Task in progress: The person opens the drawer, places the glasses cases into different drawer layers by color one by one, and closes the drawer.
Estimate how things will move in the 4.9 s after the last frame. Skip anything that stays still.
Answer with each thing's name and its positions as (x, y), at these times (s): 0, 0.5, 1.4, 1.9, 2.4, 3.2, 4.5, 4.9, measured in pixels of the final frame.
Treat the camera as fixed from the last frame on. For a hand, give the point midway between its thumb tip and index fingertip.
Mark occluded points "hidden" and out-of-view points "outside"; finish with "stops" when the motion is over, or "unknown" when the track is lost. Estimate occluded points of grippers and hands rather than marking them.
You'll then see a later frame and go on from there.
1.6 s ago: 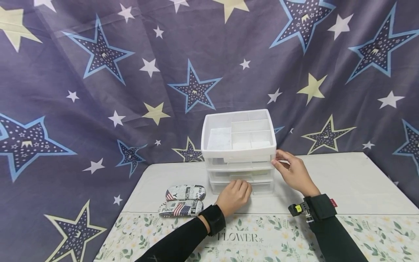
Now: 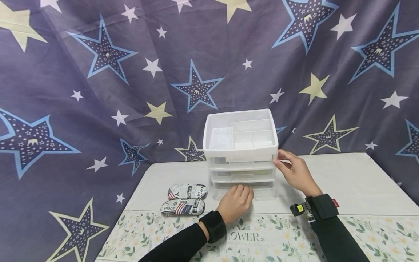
clear plastic drawer: (244, 191) (244, 193) (245, 196) (245, 198) (245, 200) stops
left hand: (241, 189) (240, 192) (241, 199) (242, 204) (242, 206) (243, 212) (243, 218) (240, 220)

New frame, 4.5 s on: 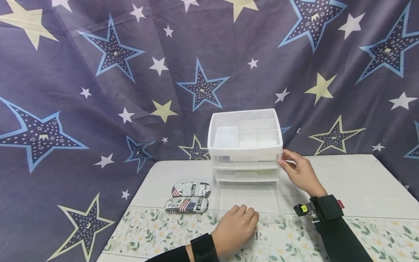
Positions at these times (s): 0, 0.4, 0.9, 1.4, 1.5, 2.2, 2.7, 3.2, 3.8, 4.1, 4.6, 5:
newsprint glasses case with US flag: (187, 205) (187, 205) (187, 205) (187, 205) (187, 205) (188, 204) (188, 205) (189, 207) (189, 208) (189, 207) (191, 200) (199, 193)
left hand: (247, 217) (243, 218) (216, 197) (196, 201) (192, 203) (187, 205) (187, 205) (188, 208) (184, 208) (185, 207) (186, 200) (194, 194)

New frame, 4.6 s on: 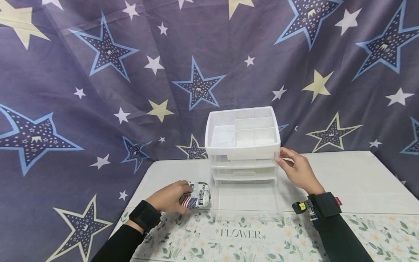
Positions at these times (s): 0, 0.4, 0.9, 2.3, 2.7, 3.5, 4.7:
newsprint glasses case with US flag: (189, 200) (196, 193) (213, 190) (237, 186) (241, 190) (243, 196) (243, 198)
left hand: (184, 200) (192, 194) (207, 190) (230, 186) (233, 189) (235, 197) (232, 202)

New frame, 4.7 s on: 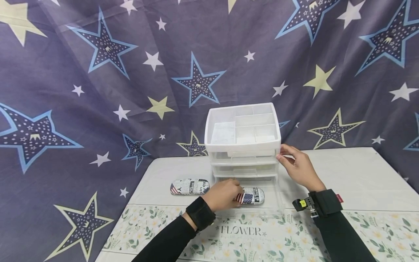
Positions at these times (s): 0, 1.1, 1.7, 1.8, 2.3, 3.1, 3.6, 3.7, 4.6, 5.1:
newsprint glasses case with US flag: (243, 196) (243, 194) (242, 188) stops
left hand: (232, 200) (229, 198) (229, 191) (228, 189) (229, 187) (216, 182) (197, 184) (195, 185) (189, 188) (189, 189)

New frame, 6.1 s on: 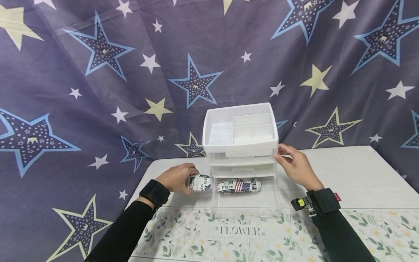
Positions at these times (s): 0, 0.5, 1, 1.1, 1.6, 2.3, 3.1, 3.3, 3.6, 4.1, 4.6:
newsprint glasses case with black lettering: (192, 183) (201, 181) (213, 182) (217, 182) (236, 182) (245, 193) (243, 197) (242, 198) stops
left hand: (190, 183) (197, 182) (211, 180) (214, 181) (232, 183) (242, 192) (243, 196) (241, 197) (241, 198) stops

